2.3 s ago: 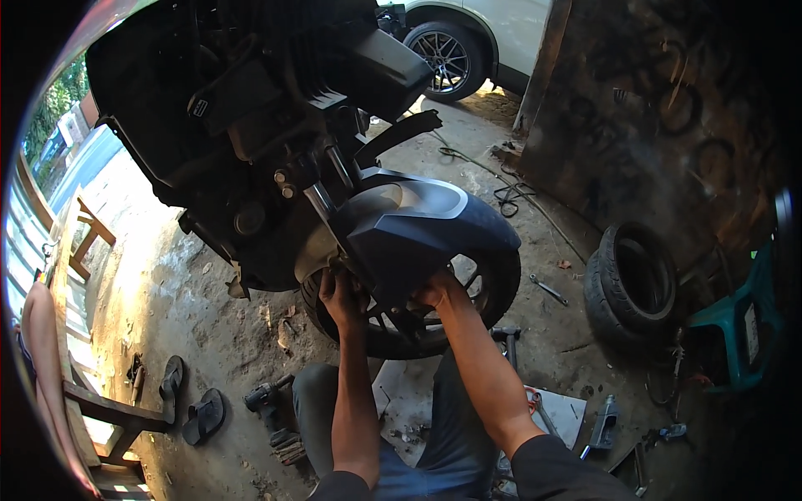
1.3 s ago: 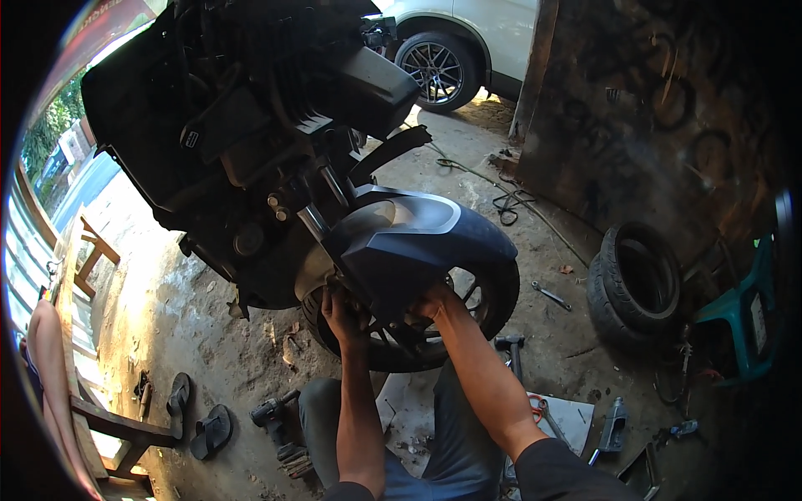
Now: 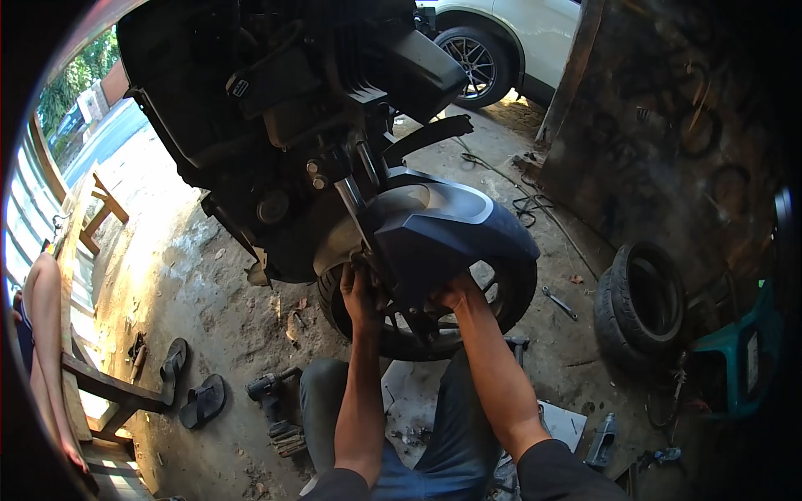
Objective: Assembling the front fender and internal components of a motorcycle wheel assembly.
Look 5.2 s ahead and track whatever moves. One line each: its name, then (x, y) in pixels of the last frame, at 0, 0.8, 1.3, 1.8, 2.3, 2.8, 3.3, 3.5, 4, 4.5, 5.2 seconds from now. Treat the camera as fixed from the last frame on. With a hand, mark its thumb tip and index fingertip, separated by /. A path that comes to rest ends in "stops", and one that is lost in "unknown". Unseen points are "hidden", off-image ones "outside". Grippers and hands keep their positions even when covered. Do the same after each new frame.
right hand: (439, 245)/(422, 243) (439, 248)/(423, 244) (439, 248)/(424, 244) (425, 250)/(414, 247) (425, 251)/(412, 250) (426, 249)/(412, 246) (426, 250)/(413, 247) (430, 250)/(417, 247) (434, 248)/(417, 246) (434, 247)/(418, 243) (418, 253)/(406, 252)

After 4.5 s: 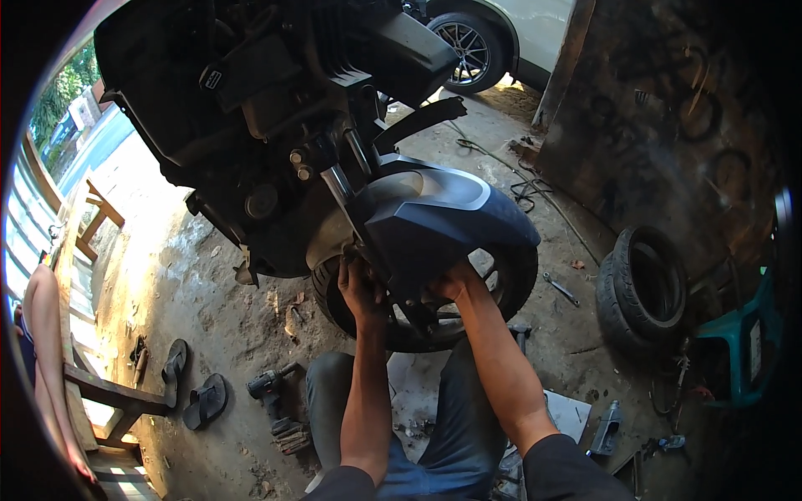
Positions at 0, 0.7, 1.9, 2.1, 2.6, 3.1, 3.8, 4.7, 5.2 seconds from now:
left hand: (358, 259)/(363, 252) (344, 258)/(353, 261) (342, 257)/(347, 252) (342, 256)/(349, 252) (346, 256)/(349, 253) (346, 254)/(350, 248) (343, 263)/(345, 251) (345, 247)/(349, 241) (345, 247)/(346, 234)
right hand: (433, 235)/(416, 231) (417, 241)/(404, 241) (409, 242)/(398, 240) (410, 241)/(397, 240) (414, 240)/(404, 239) (415, 238)/(404, 238) (414, 241)/(404, 239) (430, 244)/(421, 248) (551, 333)/(536, 331)

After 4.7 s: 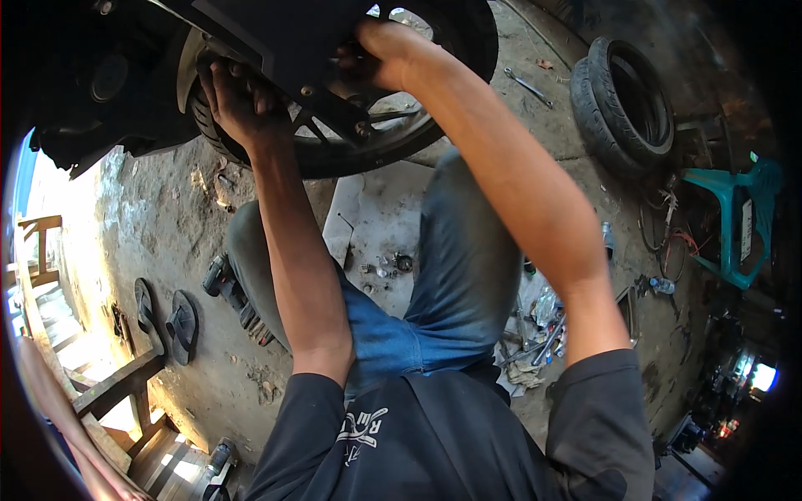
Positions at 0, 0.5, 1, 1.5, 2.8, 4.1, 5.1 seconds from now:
silver ring wrench: hidden hidden hidden hidden hidden (456, 175) (371, 176)
left hand: (215, 69)/(219, 60) (215, 70)/(214, 54) (217, 64)/(216, 44) (219, 61)/(217, 47) (208, 83)/(219, 63) (212, 78)/(224, 72) (226, 69)/(235, 67)
right hand: (334, 27)/(323, 36) (533, 122)/(511, 121) (448, 247)/(442, 250) (411, 262)/(408, 261) (440, 157)/(442, 144) (452, 205)/(449, 203) (383, 209)/(382, 198)

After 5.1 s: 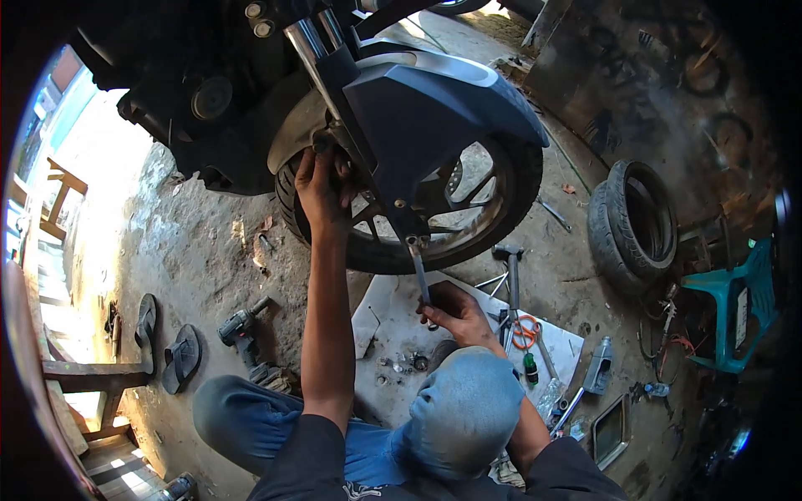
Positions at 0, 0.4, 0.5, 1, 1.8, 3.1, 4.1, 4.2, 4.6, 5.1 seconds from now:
silver ring wrench: (421, 281) (403, 272) (403, 269) (393, 220) (356, 179) (368, 180) (361, 182) (359, 183) (349, 177) (356, 173)
left hand: (324, 147)/(332, 148) (332, 145)/(343, 145) (337, 143)/(349, 146) (300, 167)/(321, 159) (289, 163)/(325, 153) (292, 161)/(338, 151) (295, 167)/(325, 158) (294, 170)/(324, 163) (302, 165)/(322, 163) (314, 158)/(333, 153)
right hand: (427, 311)/(425, 302) (409, 306)/(407, 297) (409, 303)/(405, 294) (382, 245)/(379, 251) (360, 193)/(351, 194) (374, 209)/(369, 207) (367, 206)/(354, 219) (366, 204)/(354, 218) (357, 197)/(341, 209) (358, 201)/(350, 205)

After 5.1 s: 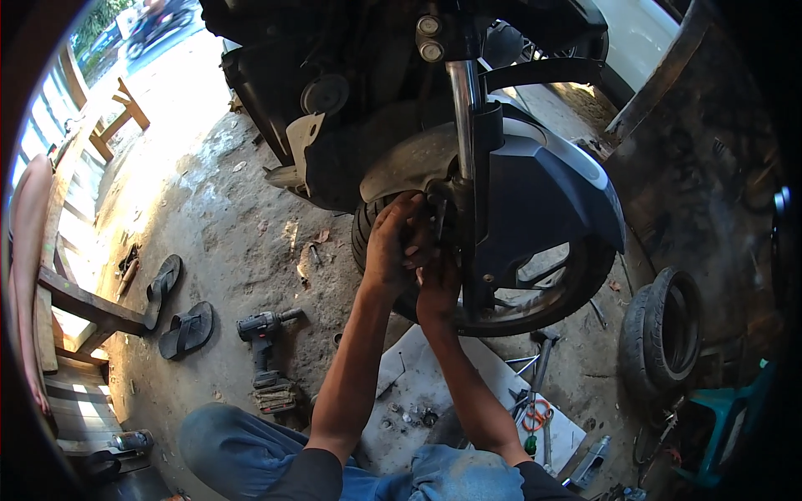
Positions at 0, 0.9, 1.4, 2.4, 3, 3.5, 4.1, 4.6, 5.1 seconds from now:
left hand: (411, 200)/(430, 201) (413, 212)/(428, 195) (402, 209)/(424, 202) (398, 206)/(426, 198) (401, 202)/(421, 205) (427, 200)/(438, 198) (423, 200)/(415, 220) (438, 207)/(432, 232) (435, 202)/(447, 191)
right hand: (435, 254)/(423, 255) (444, 258)/(433, 256) (449, 265)/(436, 273) (430, 262)/(425, 254) (432, 254)/(432, 244) (433, 272)/(442, 258) (511, 396)/(502, 395) (562, 438)/(555, 435) (565, 426)/(558, 425)

